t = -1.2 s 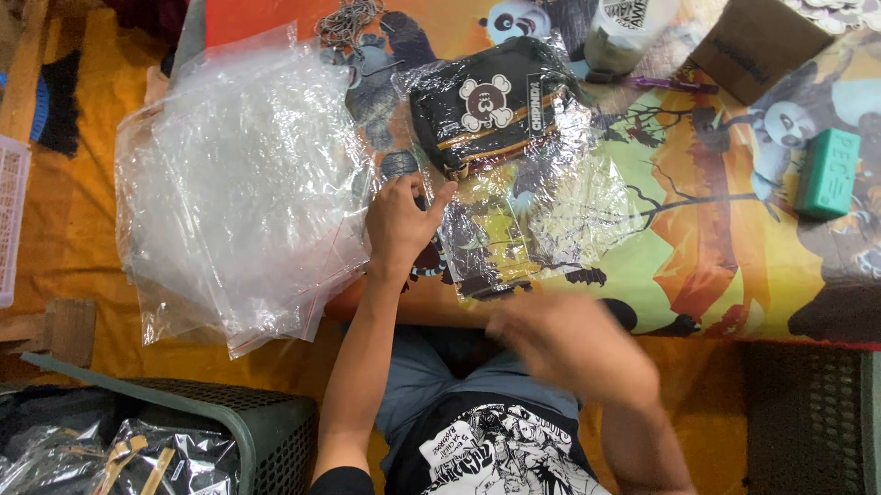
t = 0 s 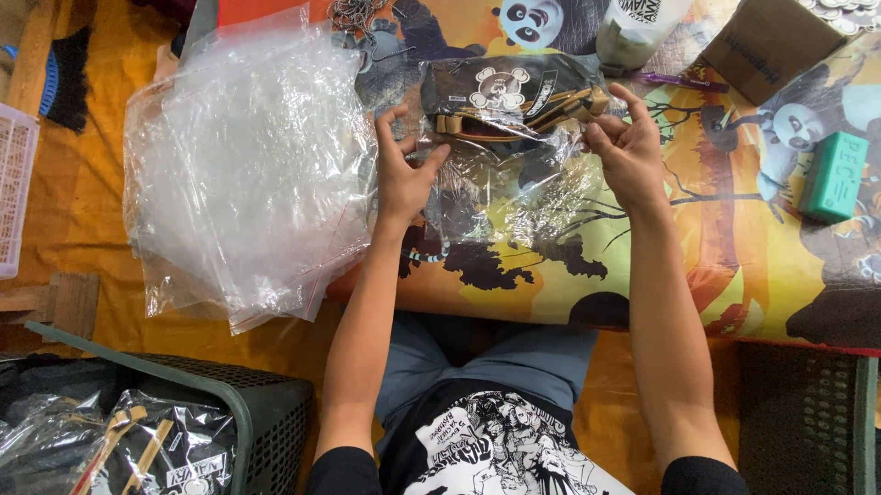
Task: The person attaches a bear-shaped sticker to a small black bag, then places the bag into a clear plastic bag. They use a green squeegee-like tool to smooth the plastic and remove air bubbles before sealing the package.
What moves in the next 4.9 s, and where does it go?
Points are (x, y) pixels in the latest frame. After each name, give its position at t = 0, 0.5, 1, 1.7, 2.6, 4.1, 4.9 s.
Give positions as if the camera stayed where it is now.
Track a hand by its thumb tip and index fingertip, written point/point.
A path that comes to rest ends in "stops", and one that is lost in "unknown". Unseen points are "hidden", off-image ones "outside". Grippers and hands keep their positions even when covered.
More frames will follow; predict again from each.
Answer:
black bear-logo pouch in clear plastic bag: (507, 107) (518, 157) (509, 196) (511, 205) stops
green rectangular smoothing block: (833, 177) (833, 177) (833, 177) (833, 177) (833, 177) (688, 178) (577, 179)
left hand: (447, 148)/(410, 114) (422, 169)/(372, 104) (410, 170)/(365, 113) (425, 210)/(373, 129) (527, 244)/(524, 183) (513, 270)/(522, 234) (519, 282)/(525, 235)
right hand: (588, 127)/(610, 87) (634, 163)/(661, 95) (613, 173)/(657, 98) (605, 181)/(642, 136) (597, 176)/(631, 120) (663, 189)/(693, 156) (555, 196)/(553, 163)

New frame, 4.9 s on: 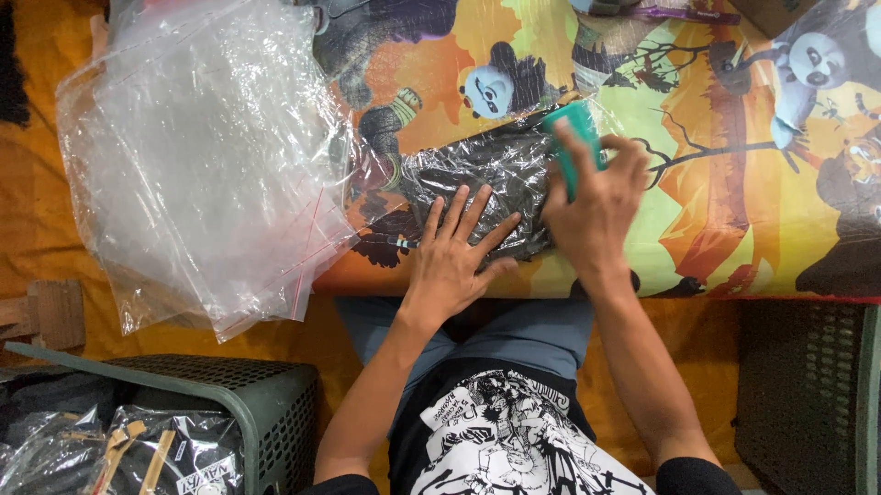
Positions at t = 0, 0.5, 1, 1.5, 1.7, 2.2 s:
black bear-logo pouch in clear plastic bag: (507, 187) (514, 186) (521, 178) (514, 177) (514, 174) (527, 157)
green rectangular smoothing block: (577, 148) (714, 166) (635, 199) (584, 155) (613, 140) (696, 143)
left hand: (518, 265)/(522, 214) (473, 247)/(517, 217) (481, 125)/(474, 123) (473, 134)/(471, 130) (472, 134)/(470, 129) (453, 120)/(459, 127)
right hand: (552, 168)/(550, 131) (691, 172)/(715, 131) (610, 213)/(632, 175) (566, 178)/(562, 145) (603, 155)/(605, 122) (596, 191)/(653, 159)

